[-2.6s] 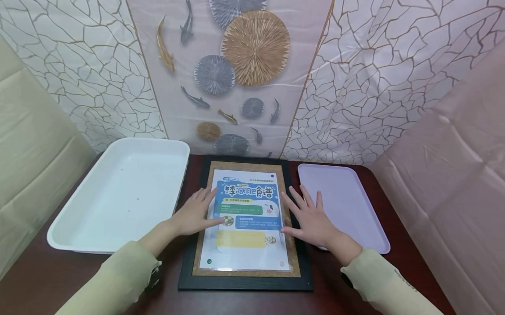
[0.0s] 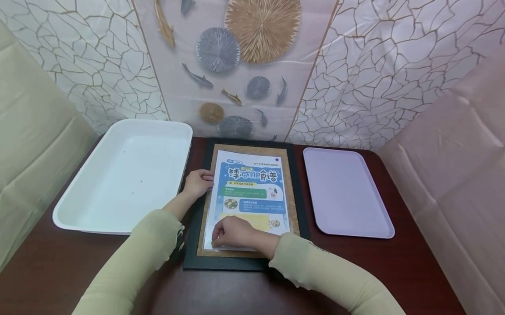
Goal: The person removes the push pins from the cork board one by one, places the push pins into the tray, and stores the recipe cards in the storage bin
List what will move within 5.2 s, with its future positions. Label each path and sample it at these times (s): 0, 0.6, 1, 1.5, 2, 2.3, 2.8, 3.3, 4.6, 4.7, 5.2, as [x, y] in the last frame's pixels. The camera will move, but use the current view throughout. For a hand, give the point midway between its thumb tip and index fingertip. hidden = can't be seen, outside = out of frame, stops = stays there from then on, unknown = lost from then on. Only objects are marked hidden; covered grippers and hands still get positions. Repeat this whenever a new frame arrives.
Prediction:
green push pin: hidden hidden hidden hidden [221, 241] [233, 233] [253, 214] [289, 191] [326, 190] stops
right hand: [219, 242] [220, 242] [220, 243] [221, 245] [228, 239] [239, 232] [260, 212] [292, 190] [331, 191] [331, 191] [337, 183]

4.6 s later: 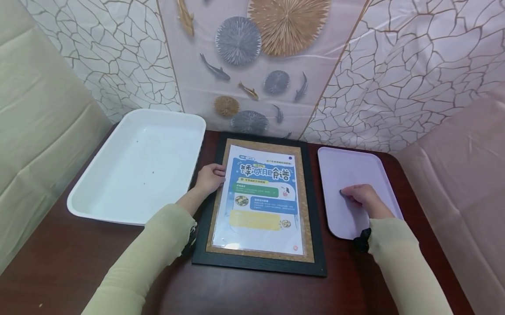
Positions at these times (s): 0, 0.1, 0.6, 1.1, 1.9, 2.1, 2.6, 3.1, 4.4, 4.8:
pink push pin: [295, 249] [295, 249] [295, 249] [295, 249] hidden hidden hidden hidden [298, 249] [315, 220]
right hand: [345, 194] [345, 194] [352, 186] [311, 215] [300, 247] [300, 248] [300, 249] [299, 250] [303, 246] [321, 219]

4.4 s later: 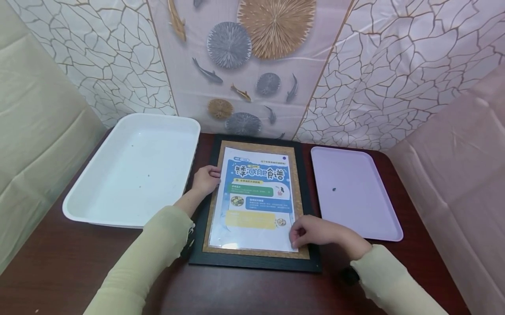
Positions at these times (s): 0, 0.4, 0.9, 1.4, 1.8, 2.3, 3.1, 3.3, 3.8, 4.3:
pink push pin: [294, 246] [309, 217] [336, 204] [339, 203] hidden hidden hidden hidden hidden hidden
dark blue push pin: [284, 157] [284, 157] [284, 157] [284, 157] [284, 157] [284, 157] [282, 160] [282, 161] [280, 162] [286, 169]
right hand: [298, 243] [315, 216] [342, 203] [344, 203] [344, 188] [301, 162] [289, 159] [289, 159] [285, 162] [291, 166]

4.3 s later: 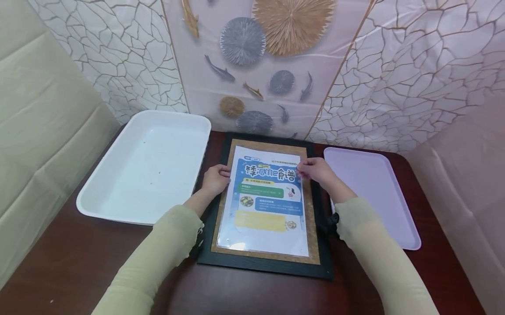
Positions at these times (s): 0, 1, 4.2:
dark blue push pin: [297, 171] [343, 192] [359, 216]
right hand: [303, 167] [345, 187] unknown

